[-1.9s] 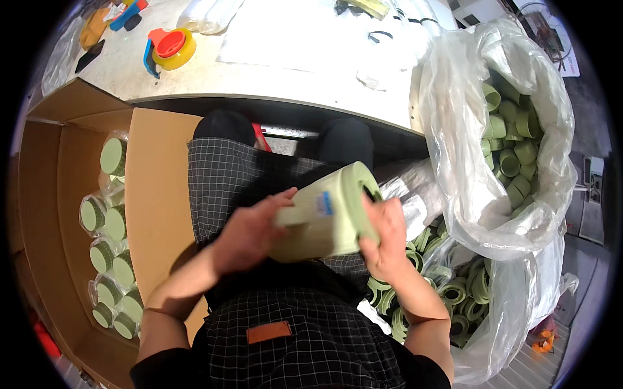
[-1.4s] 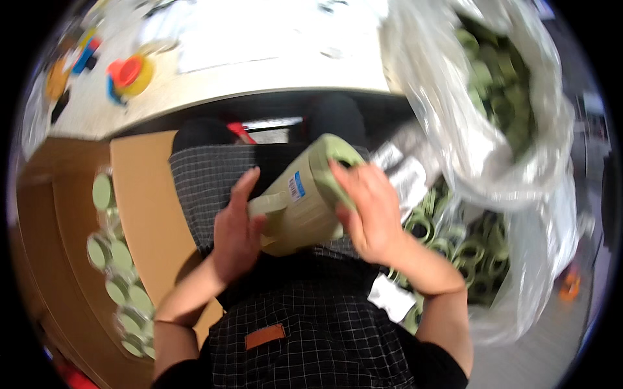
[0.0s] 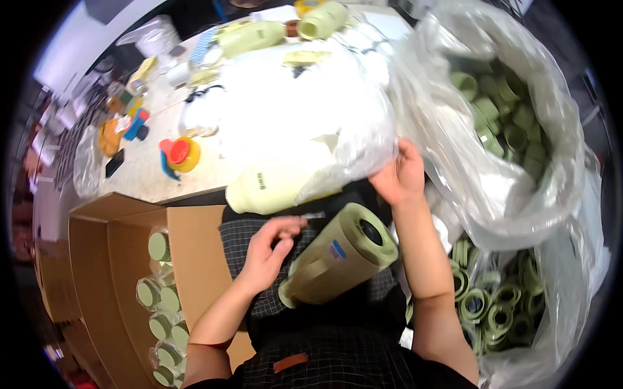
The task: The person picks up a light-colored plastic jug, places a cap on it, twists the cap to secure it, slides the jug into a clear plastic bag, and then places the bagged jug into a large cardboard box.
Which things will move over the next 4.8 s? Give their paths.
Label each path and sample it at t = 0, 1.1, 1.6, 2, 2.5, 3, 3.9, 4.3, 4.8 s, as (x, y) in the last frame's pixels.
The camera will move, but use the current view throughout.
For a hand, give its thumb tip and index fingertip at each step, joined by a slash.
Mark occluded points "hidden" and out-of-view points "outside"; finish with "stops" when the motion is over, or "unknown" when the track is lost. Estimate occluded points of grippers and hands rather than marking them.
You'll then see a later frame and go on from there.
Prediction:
light green plastic jug: (336, 258) (336, 258) (336, 258) (336, 258) (336, 258) (336, 258) (336, 258) (299, 226) (126, 253)
green ring-shaped base cap: (370, 233) (370, 233) (370, 233) (370, 233) (370, 233) (370, 233) (370, 233) (285, 189) hidden
clear plastic bag: (358, 141) (363, 149) (354, 141) (334, 154) (313, 176) (330, 164) (350, 181) (290, 197) (123, 248)
light green plastic jug: (277, 183) (285, 177) (237, 129) (245, 149) stops
left hand: (291, 236)/(296, 222) (278, 194)/(259, 155) (237, 158)/(209, 134) (301, 158)/(312, 156) (301, 160)/(299, 147) (316, 166)/(307, 153) (317, 187)/(312, 186) (278, 286)/(271, 263) (136, 282)/(144, 282)
right hand: (397, 138)/(373, 121) (396, 148)/(379, 139) (387, 149)/(371, 138) (377, 146)/(365, 143) (336, 170)/(343, 163) (331, 180)/(354, 161) (406, 182)/(405, 184) (325, 284)/(324, 261) (214, 336)/(176, 300)

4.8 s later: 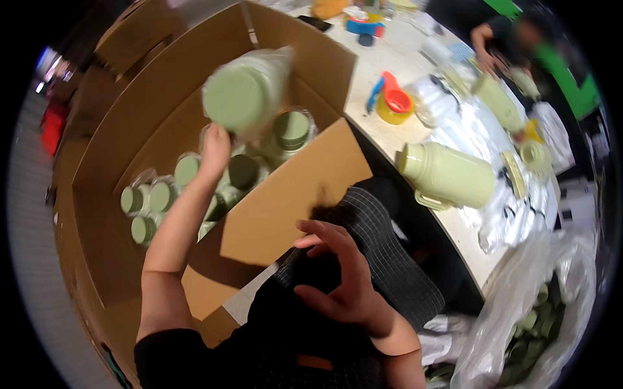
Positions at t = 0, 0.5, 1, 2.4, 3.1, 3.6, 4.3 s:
light green plastic jug: (248, 92) (259, 113) stops
clear plastic bag: (255, 88) (257, 120) stops
light green plastic jug: (448, 175) (448, 175) (403, 300) (417, 257) (395, 285) (393, 305) (403, 308)
green cup-shaped cap: hidden hidden hidden (387, 294) (365, 293) (347, 293) hidden
green ring-shaped base cap: hidden hidden hidden hidden (383, 358) (443, 309) (443, 311)
left hand: (227, 123)/(230, 130) (244, 156)/(237, 141) (408, 233)/(410, 233) (431, 267)/(424, 254) (400, 279)/(399, 257) (390, 291)/(407, 282) (380, 316)/(401, 289)
right hand: (301, 282)/(318, 222) (485, 195)/(492, 194) (449, 277)/(452, 268) (424, 301)/(421, 287) (380, 355)/(387, 360) (420, 338)/(446, 312) (438, 324)/(447, 307)

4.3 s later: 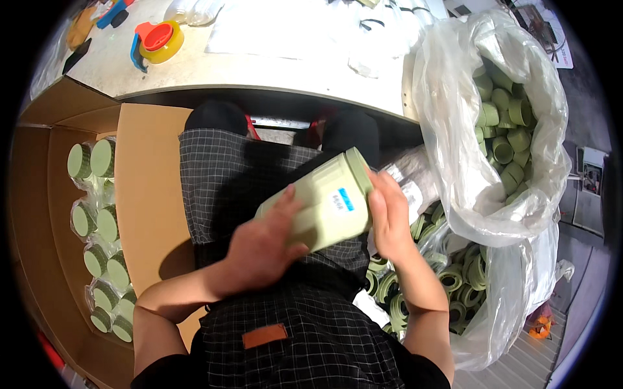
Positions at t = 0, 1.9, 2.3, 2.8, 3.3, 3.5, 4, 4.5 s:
green ring-shaped base cap: (362, 180) (378, 195) stops
clear plastic bag: hidden (346, 71) (336, 48) (356, 78) (321, 61) (318, 78) (373, 159) (311, 92)
left hand: (293, 237)/(291, 193) (288, 201)/(284, 171) (280, 65)/(265, 44) (270, 29)/(270, 28) (337, 70)/(339, 52) (329, 89)/(325, 70) (333, 200)/(347, 170) (238, 145)/(243, 117)
right hand: (363, 203)/(363, 173) (425, 85)/(415, 77) (398, 77)/(385, 66) (410, 84)/(403, 76) (357, 72)/(358, 72) (361, 80)/(365, 85) (407, 184)/(408, 182) (364, 122)/(357, 123)

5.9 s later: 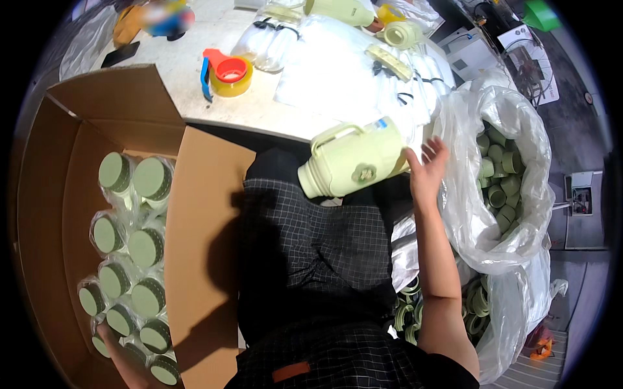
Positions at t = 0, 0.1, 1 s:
light green plastic jug: (355, 160) (350, 165) (305, 176)
left hand: (102, 317)/(106, 315) (93, 314)/(87, 315) (291, 162)/(290, 151)
right hand: (405, 147)/(422, 138) (399, 141)/(397, 144) (491, 164)/(501, 159)

